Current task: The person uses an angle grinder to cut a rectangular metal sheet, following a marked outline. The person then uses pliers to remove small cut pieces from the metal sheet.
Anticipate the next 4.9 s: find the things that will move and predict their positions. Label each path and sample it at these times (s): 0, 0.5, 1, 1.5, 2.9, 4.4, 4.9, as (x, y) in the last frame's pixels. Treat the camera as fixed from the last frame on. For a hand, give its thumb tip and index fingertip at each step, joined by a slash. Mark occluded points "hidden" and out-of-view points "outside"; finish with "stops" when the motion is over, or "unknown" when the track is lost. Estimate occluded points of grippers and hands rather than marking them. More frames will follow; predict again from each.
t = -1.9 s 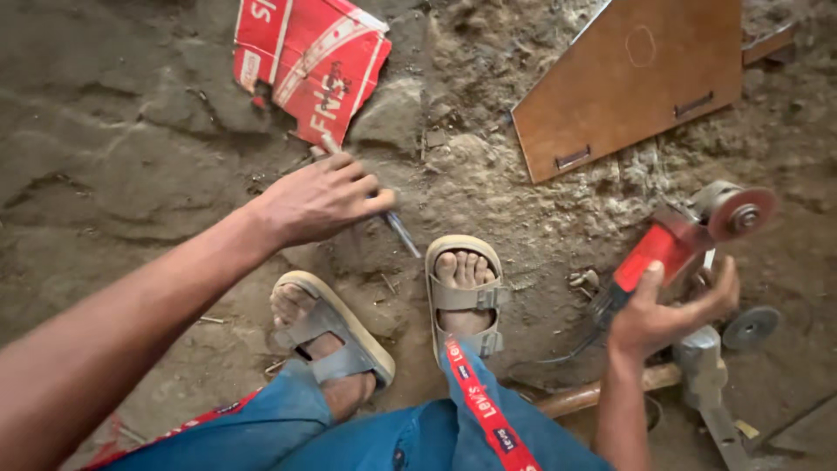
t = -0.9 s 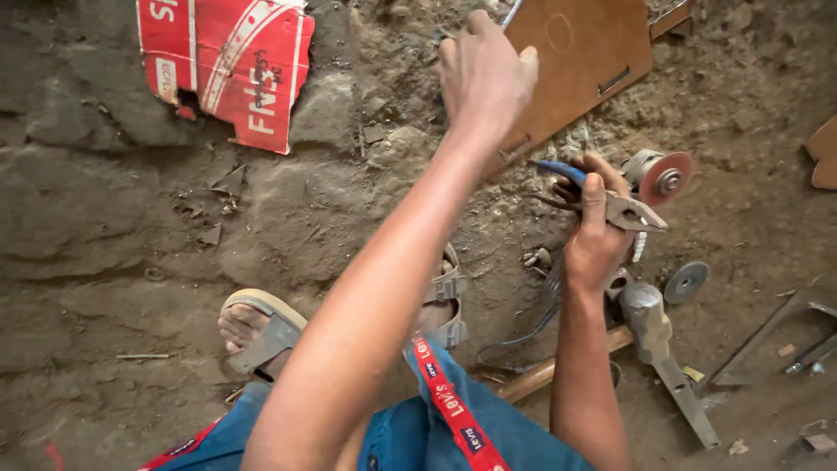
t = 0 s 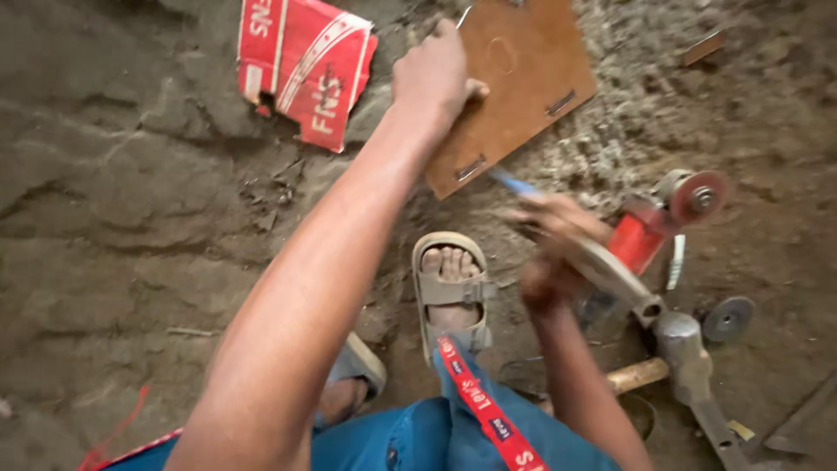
brown and green slotted metal sheet: (507, 85) (503, 89) (502, 82) (492, 83) (435, 110) (504, 53) (474, 57)
blue-handled pliers: (575, 246) (528, 218) (601, 244) (530, 173) (544, 159) (548, 200) (488, 201)
left hand: (482, 91)/(440, 36) (479, 90)/(433, 41) (467, 82)/(432, 33) (475, 54)/(434, 22) (424, 91)/(380, 50) (509, 26)/(476, 1) unknown
right hand: (561, 214)/(546, 189) (525, 205)/(518, 195) (526, 196)/(514, 178) (511, 187)/(506, 176) (592, 152)/(579, 141) (535, 195)/(528, 187) (482, 194)/(479, 190)

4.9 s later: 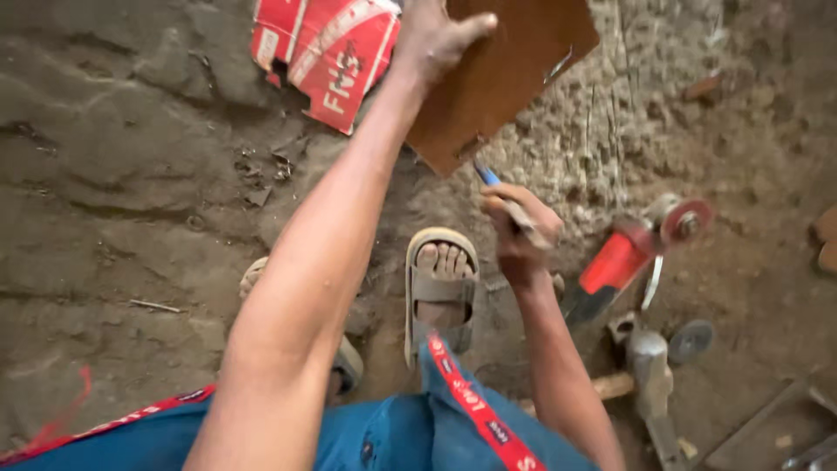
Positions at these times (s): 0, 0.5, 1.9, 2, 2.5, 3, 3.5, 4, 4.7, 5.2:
brown and green slotted metal sheet: (508, 69) (481, 67) (458, 49) (447, 49) (440, 32) (429, 38) (397, 58) (404, 60) (398, 58) (463, 20)
blue-handled pliers: (513, 209) (568, 236) (587, 202) (544, 178) (501, 155) (505, 158) (516, 154) (523, 182) (559, 180) (534, 170)
right hand: (509, 202)/(504, 197) (529, 208)/(514, 194) (540, 176)/(533, 168) (507, 172)/(502, 170) (487, 153)/(481, 149) (492, 148)/(482, 150) (492, 155)/(499, 146) (500, 153)/(508, 167) (524, 138)/(538, 150) (638, 272)/(662, 271)

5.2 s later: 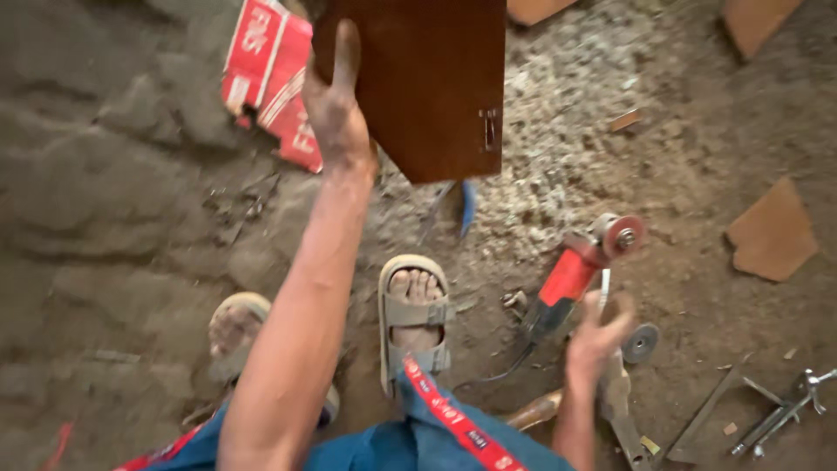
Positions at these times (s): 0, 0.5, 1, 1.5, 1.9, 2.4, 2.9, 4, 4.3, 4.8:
brown and green slotted metal sheet: (421, 76) (564, 130) (543, 127) (546, 126) (554, 127) (552, 132) (552, 132) (556, 128) (550, 105) outside
red angle grinder: (573, 275) (645, 282) (646, 301) (620, 243) (619, 241) (616, 239) (612, 237) (636, 289) (613, 305) (606, 278)
left hand: (350, 40)/(352, 21) (528, 130)/(526, 108) (518, 145)/(516, 99) (514, 141)/(519, 99) (523, 140)/(528, 90) (526, 138)/(525, 84) (524, 137)/(525, 85) (525, 142)/(531, 102) (522, 132)/(518, 87) outside
right hand: (583, 287)/(603, 284) (644, 283)/(590, 262) (667, 303)/(603, 282) (589, 254)/(619, 227) (592, 249)/(621, 227) (591, 247)/(621, 226) (591, 244)/(618, 224) (681, 277)/(630, 269) (657, 309)/(607, 296) (617, 280)/(591, 274)

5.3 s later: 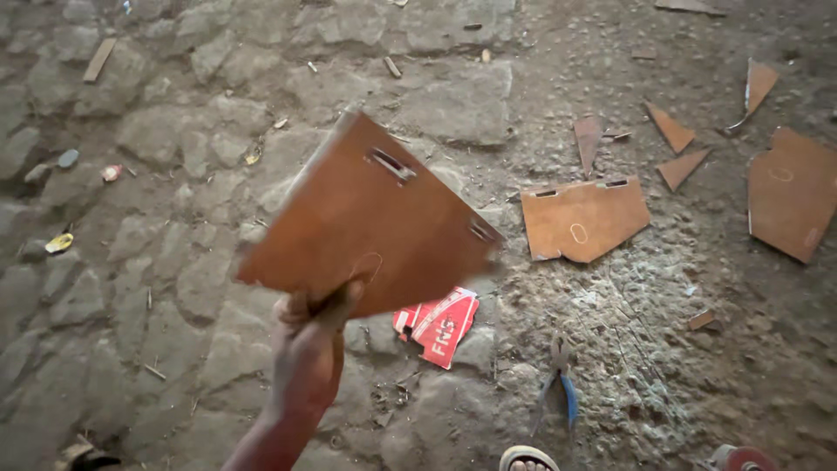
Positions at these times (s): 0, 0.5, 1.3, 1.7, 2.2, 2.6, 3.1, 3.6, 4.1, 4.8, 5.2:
brown and green slotted metal sheet: (364, 222) (464, 299) (448, 307) (359, 320) (306, 356) (304, 354) (307, 375) (282, 352) (256, 386) (395, 375) (379, 372)
blue-handled pliers: (558, 377) (558, 377) (600, 379) (531, 393) (454, 406) (447, 399) (450, 417) (424, 437) (439, 345) (442, 373) (426, 357)
left hand: (357, 293)/(355, 268) (441, 437)/(476, 379) (425, 404)/(460, 380) (351, 399)/(377, 376) (292, 421)/(315, 401) (285, 405)/(305, 389) (277, 404)/(295, 383) (268, 396)/(279, 375) (242, 463)/(261, 438) (309, 362)/(305, 309) (342, 379)/(347, 364)

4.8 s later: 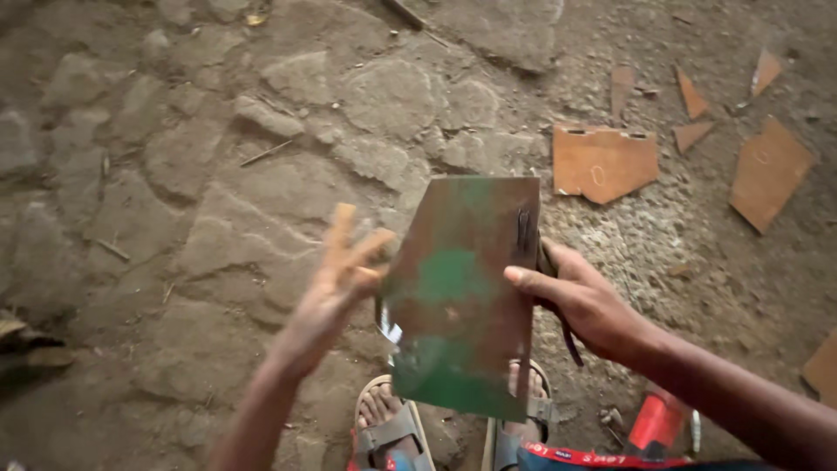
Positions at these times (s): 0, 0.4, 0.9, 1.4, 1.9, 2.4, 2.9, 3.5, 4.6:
brown and green slotted metal sheet: (464, 294) (437, 290) (398, 270) (395, 275) (396, 268) (458, 319) (404, 268) (405, 270) (421, 263)
blue-handled pliers: (555, 294) (526, 277) (534, 272) (494, 310) (485, 309) (646, 202) (517, 287) (490, 292) (557, 241)
left hand: (371, 274)/(351, 214) (396, 295)/(396, 280) (358, 298)/(354, 287) (365, 312)/(358, 306) (374, 310)/(364, 306) (416, 334)/(436, 306) (407, 314)/(425, 299) (407, 314)/(427, 299) (413, 298)/(435, 279)
right hand: (513, 274)/(492, 256) (516, 303)/(495, 263) (534, 304)/(508, 289) (511, 341)/(496, 343) (490, 331)/(490, 359) (621, 227)/(601, 216) (505, 287)/(503, 285) (484, 291)/(486, 295) (556, 239)/(547, 242)

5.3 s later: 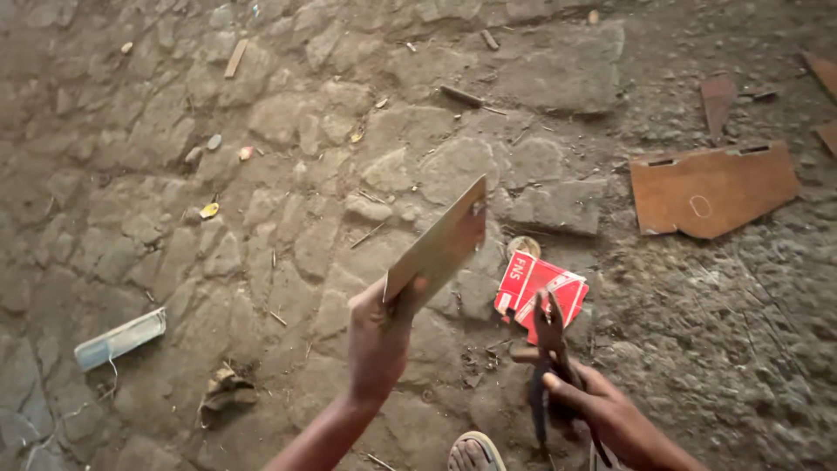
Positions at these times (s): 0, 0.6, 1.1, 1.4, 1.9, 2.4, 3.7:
brown and green slotted metal sheet: (438, 246) (473, 273) (465, 283) (472, 283) (516, 310) (525, 306) (521, 306)
blue-handled pliers: (555, 360) (543, 339) (558, 350) (555, 353) (562, 359) (598, 364) (593, 371)
left hand: (423, 278)/(425, 264) (462, 292)/(466, 265) (443, 298)/(454, 273) (453, 299)/(460, 275) (487, 305)/(491, 291) (470, 314)/(483, 299) (489, 298)/(476, 293)
right hand: (550, 383)/(527, 364) (559, 374)/(485, 348) (582, 384)/(530, 386) (568, 395)/(531, 386) (547, 385)/(526, 382) (600, 402)/(576, 374) (603, 394)/(607, 404)

